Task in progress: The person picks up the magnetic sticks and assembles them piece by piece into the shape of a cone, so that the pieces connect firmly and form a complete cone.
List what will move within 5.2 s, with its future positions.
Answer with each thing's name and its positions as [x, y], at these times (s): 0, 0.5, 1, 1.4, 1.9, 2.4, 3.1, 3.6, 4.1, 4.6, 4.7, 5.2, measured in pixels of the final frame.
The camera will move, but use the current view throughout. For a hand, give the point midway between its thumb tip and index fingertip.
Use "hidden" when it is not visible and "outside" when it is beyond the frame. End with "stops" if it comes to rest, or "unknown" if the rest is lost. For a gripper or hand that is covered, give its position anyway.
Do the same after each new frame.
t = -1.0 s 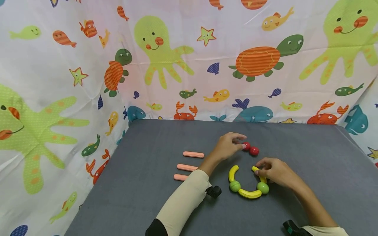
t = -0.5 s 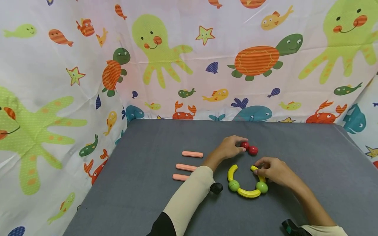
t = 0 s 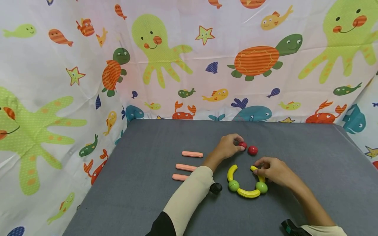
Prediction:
red magnetic ball: [243, 146] [241, 148] [237, 147] [236, 150] [238, 156] [242, 159] [242, 161] [242, 164] stops
left hand: [245, 144] [244, 146] [241, 145] [240, 149] [242, 155] [245, 158] [245, 160] [245, 163] [245, 164] [238, 165] [236, 166] [234, 167]

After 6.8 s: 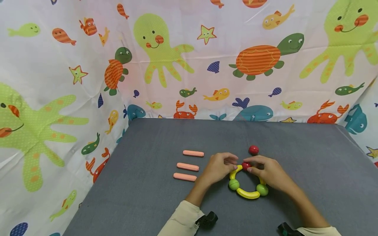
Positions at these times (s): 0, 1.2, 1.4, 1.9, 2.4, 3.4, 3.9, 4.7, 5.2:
ring of yellow curved magnetic sticks and green balls: [248, 182] [246, 174] [246, 174] [245, 173] [243, 170] [240, 169] stops
red magnetic ball: [246, 166] [259, 170] [260, 170] [259, 172] [258, 172] [254, 173] stops
pink straight magnetic stick: [185, 177] [185, 177] [186, 177] [189, 172] [200, 158] [227, 144] [232, 142] [238, 144] [238, 144]
left hand: [238, 162] [187, 176] [186, 177] [190, 171] [201, 161] [229, 149] [234, 146] [240, 148] [238, 149]
right hand: [246, 165] [256, 168] [256, 169] [258, 171] [256, 171] [251, 173] stops

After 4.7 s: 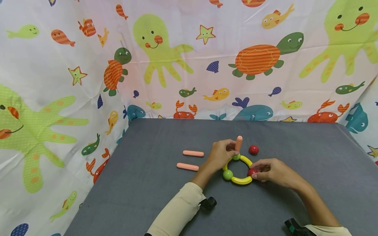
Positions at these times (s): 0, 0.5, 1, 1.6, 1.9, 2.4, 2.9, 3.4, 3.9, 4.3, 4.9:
red magnetic ball: [252, 173] [253, 173] [253, 173] [253, 173] [253, 173] [253, 173] [253, 173] [248, 176] [245, 178] stops
pink straight magnetic stick: [188, 167] [188, 167] [188, 167] [188, 167] [189, 169] [188, 170] [193, 157] [205, 155] [219, 156] [222, 160] [222, 160]
left hand: [240, 148] [238, 149] [224, 154] [195, 161] [190, 164] [189, 166] [194, 158] [207, 158] [222, 160] [225, 162] [224, 167]
right hand: [251, 172] [251, 173] [251, 173] [251, 173] [251, 173] [252, 173] [251, 174] [248, 176] [245, 177] [244, 178] [244, 164]

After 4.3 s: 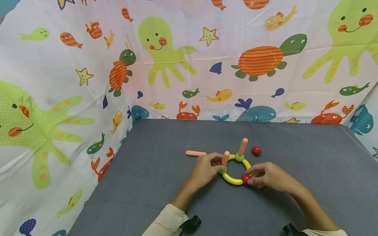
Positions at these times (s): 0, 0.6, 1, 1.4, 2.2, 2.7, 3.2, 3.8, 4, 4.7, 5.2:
red magnetic ball: [246, 179] [246, 179] [247, 180] [246, 182] [241, 185] [233, 180] [229, 174] stops
pink straight magnetic stick: [243, 147] [243, 147] [243, 147] [245, 149] [257, 156] [261, 163] stops
pink straight magnetic stick: [225, 159] [224, 160] [224, 159] [223, 160] [227, 155] [235, 148] [238, 145] stops
left hand: [227, 162] [226, 167] [224, 165] [225, 167] [231, 163] [236, 157] [239, 154] [229, 152] [221, 152] [204, 149] [198, 152]
right hand: [246, 178] [246, 164] [239, 157] [240, 158] [251, 166] [255, 170] [253, 174] stops

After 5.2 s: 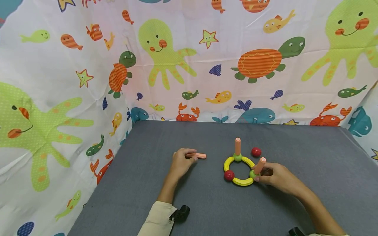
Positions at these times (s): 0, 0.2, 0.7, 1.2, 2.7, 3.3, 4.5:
pink straight magnetic stick: [260, 166] [260, 166] [260, 166] [259, 166] [254, 167] [252, 169] [252, 169]
pink straight magnetic stick: [197, 155] [197, 156] [198, 158] [210, 154] [227, 162] stops
left hand: [198, 154] [198, 156] [198, 158] [211, 157] [230, 164] [231, 161] [231, 161]
right hand: [255, 175] [255, 175] [254, 175] [254, 175] [251, 177] [258, 153] [256, 153]

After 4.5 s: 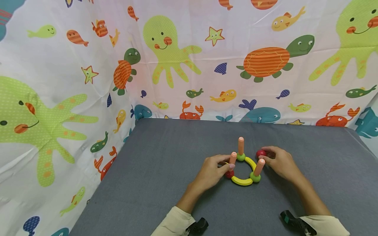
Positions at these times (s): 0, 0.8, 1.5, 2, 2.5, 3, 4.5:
red magnetic ball: [261, 154] [252, 139] [242, 136] [242, 141] [240, 147] stops
pink straight magnetic stick: [241, 146] [241, 146] [241, 146] [241, 150] [241, 154] hidden hidden
right hand: [261, 153] [253, 139] [243, 135] [242, 140] [240, 147] [239, 150] [252, 163]

